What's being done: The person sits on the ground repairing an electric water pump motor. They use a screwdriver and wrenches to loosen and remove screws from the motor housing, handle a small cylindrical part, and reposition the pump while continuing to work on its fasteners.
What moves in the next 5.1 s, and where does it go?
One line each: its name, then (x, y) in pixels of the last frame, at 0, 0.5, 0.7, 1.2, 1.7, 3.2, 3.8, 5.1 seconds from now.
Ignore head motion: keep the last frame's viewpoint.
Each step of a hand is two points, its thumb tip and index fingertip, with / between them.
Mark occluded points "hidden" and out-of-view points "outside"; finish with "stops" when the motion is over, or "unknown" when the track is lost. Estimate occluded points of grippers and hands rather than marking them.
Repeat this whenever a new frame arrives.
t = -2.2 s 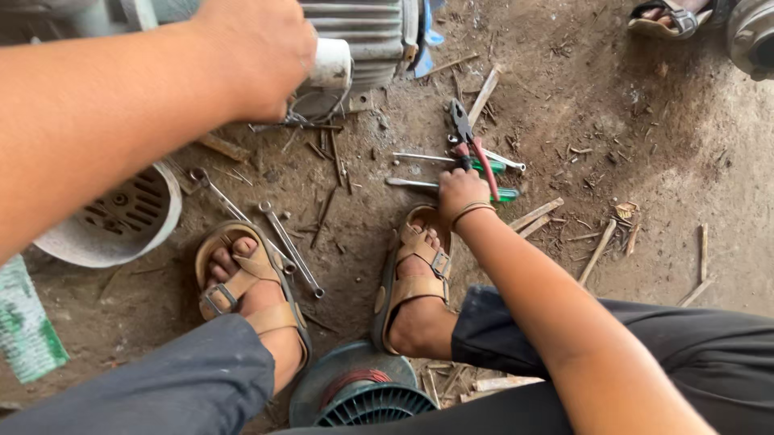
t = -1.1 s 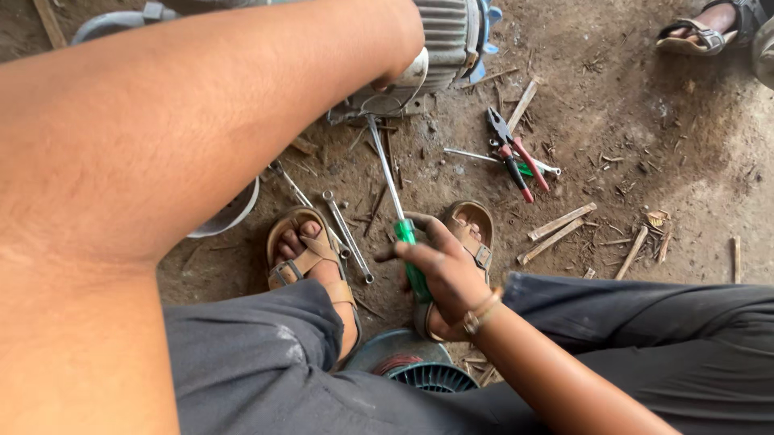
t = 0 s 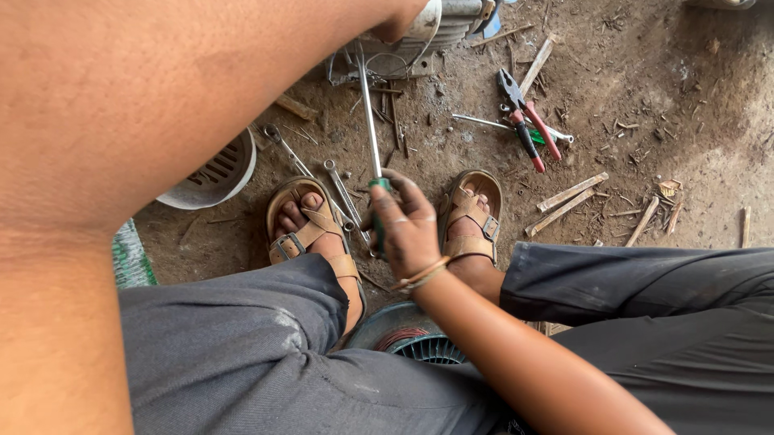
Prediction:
left hand: (372, 63)/(377, 37) (368, 58)/(373, 35) (368, 54)/(373, 32) (372, 33)/(378, 15) (372, 28)/(376, 13) (378, 33)/(376, 18) (375, 33)/(373, 15) (368, 36)/(369, 14)
right hand: (376, 191)/(378, 175) (377, 187)/(372, 195) (377, 181)/(365, 200) (361, 182)/(356, 195) (363, 195)/(365, 203) (369, 186)/(364, 201) (366, 186)/(365, 203) (366, 187)/(371, 195)

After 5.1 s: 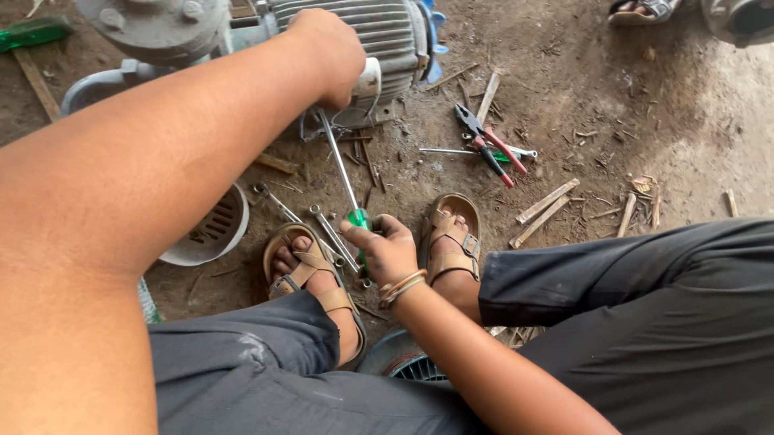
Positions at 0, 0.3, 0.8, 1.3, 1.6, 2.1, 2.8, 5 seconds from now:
green-handled screwdriver: (352, 197) (343, 201) (342, 197) (335, 200) (333, 197) (346, 190) (336, 199) (335, 199)
white cylindrical capacitor: (368, 79) (365, 78) (353, 75) (349, 75) (347, 74) (329, 69) (333, 71) hidden
left hand: (331, 98)/(330, 81) (327, 96)/(324, 80) (320, 97)/(310, 78) (315, 100)/(323, 64) (319, 104)/(322, 60) (310, 104)/(299, 55) (307, 99)/(298, 52) (324, 100)/(304, 83)
right hand: (348, 224)/(355, 231) (349, 216)/(341, 233) (333, 226)/(339, 231) (347, 208)/(329, 239) (338, 204)/(326, 237) (338, 208)/(339, 235) (334, 229)/(341, 232) (339, 219)/(337, 223)

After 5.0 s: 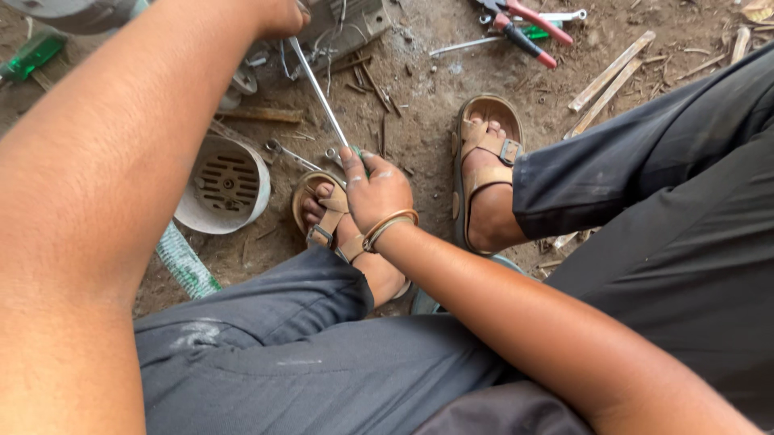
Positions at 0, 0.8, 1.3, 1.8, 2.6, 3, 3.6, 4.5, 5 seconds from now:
green-handled screwdriver: (339, 130) (335, 136) (345, 131) (343, 129) (340, 135) (329, 136) (329, 134) (315, 127) (316, 116)
white cylindrical capacitor: hidden outside outside outside outside outside outside (325, 28) (325, 28)
left hand: (298, 20)/(274, 7) (299, 23)/outside (296, 23)/outside (296, 22)/outside (292, 29)/outside (300, 30)/outside (302, 30)/outside (279, 37)/(248, 43) (315, 112)/(345, 121)
right hand: (345, 151)/(350, 157) (330, 177)/(350, 172) (354, 139)/(357, 178) (349, 156)/(363, 165) (342, 155)/(356, 176) (320, 163)/(333, 166) (331, 145)/(331, 165) (309, 155)/(318, 171) (322, 145)/(331, 161)

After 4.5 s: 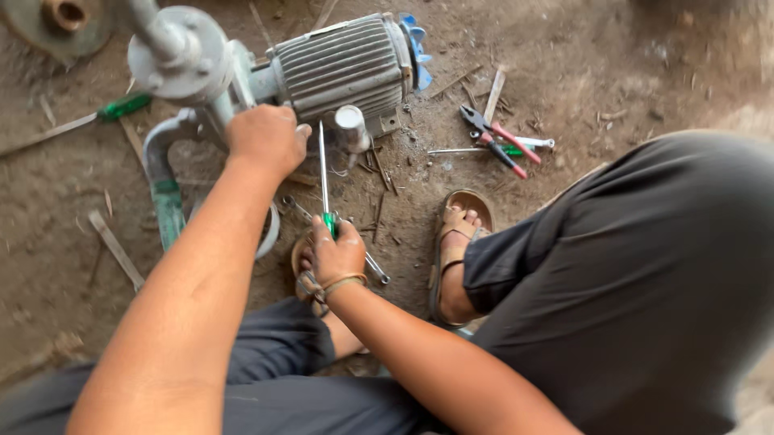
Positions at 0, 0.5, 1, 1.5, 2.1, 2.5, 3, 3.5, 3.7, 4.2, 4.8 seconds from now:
green-handled screwdriver: (325, 197) (328, 188) (332, 186) (337, 188) (341, 185) (336, 181) (346, 187) (351, 182) (347, 187) (353, 181) (353, 181)
left hand: (313, 130)/(289, 130) (329, 185)/(351, 195) (336, 189)/(346, 193) (335, 195)/(342, 199) (344, 185)/(345, 195) (333, 186)/(342, 192) (343, 180)/(339, 181) (348, 175)/(342, 177) (351, 172)/(348, 179) (349, 166)/(343, 168) (341, 160)/(346, 168)
right hand: (316, 218)/(320, 232) (329, 211)/(334, 225) (333, 214)/(337, 218) (348, 213)/(329, 226) (347, 214)/(340, 232) (343, 216)/(352, 230) (366, 208)/(346, 226) (356, 222)/(372, 223) (359, 198)/(347, 217) (356, 208)/(369, 216) (358, 208)/(373, 216)

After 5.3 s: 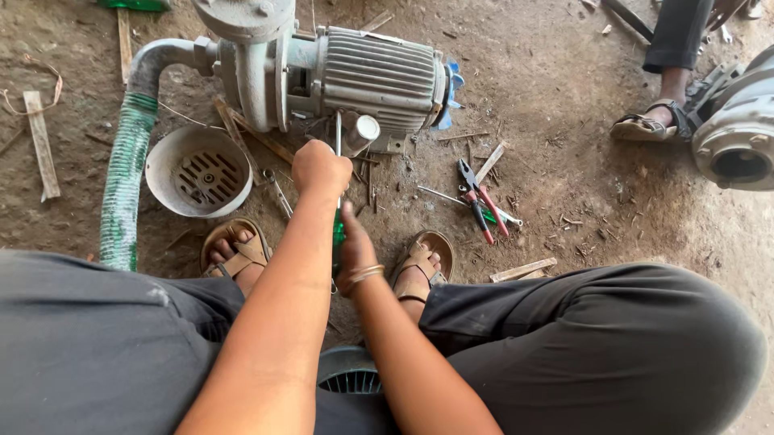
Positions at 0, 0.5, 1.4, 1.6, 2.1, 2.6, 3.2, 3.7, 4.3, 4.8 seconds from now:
green-handled screwdriver: (339, 188) (332, 184) (347, 175) (344, 184) (343, 184) (346, 184) (345, 185) (334, 183) (323, 190) (335, 188)
left hand: (337, 162)/(331, 162) (340, 158)/(335, 169) (350, 154)/(347, 155) (344, 162)/(343, 164) (342, 166)/(343, 168) (343, 166)/(343, 167) (345, 163)/(342, 162) (343, 157)/(332, 160) (323, 176)/(338, 182) (334, 175)/(347, 182)
right hand: (345, 209)/(324, 222) (330, 211)/(321, 227) (345, 204)/(333, 216) (342, 209)/(331, 221) (342, 209)/(331, 223) (344, 209)/(333, 225) (346, 208)/(334, 219) (334, 219)/(339, 228) (319, 207)/(323, 225) (332, 215)/(332, 222)

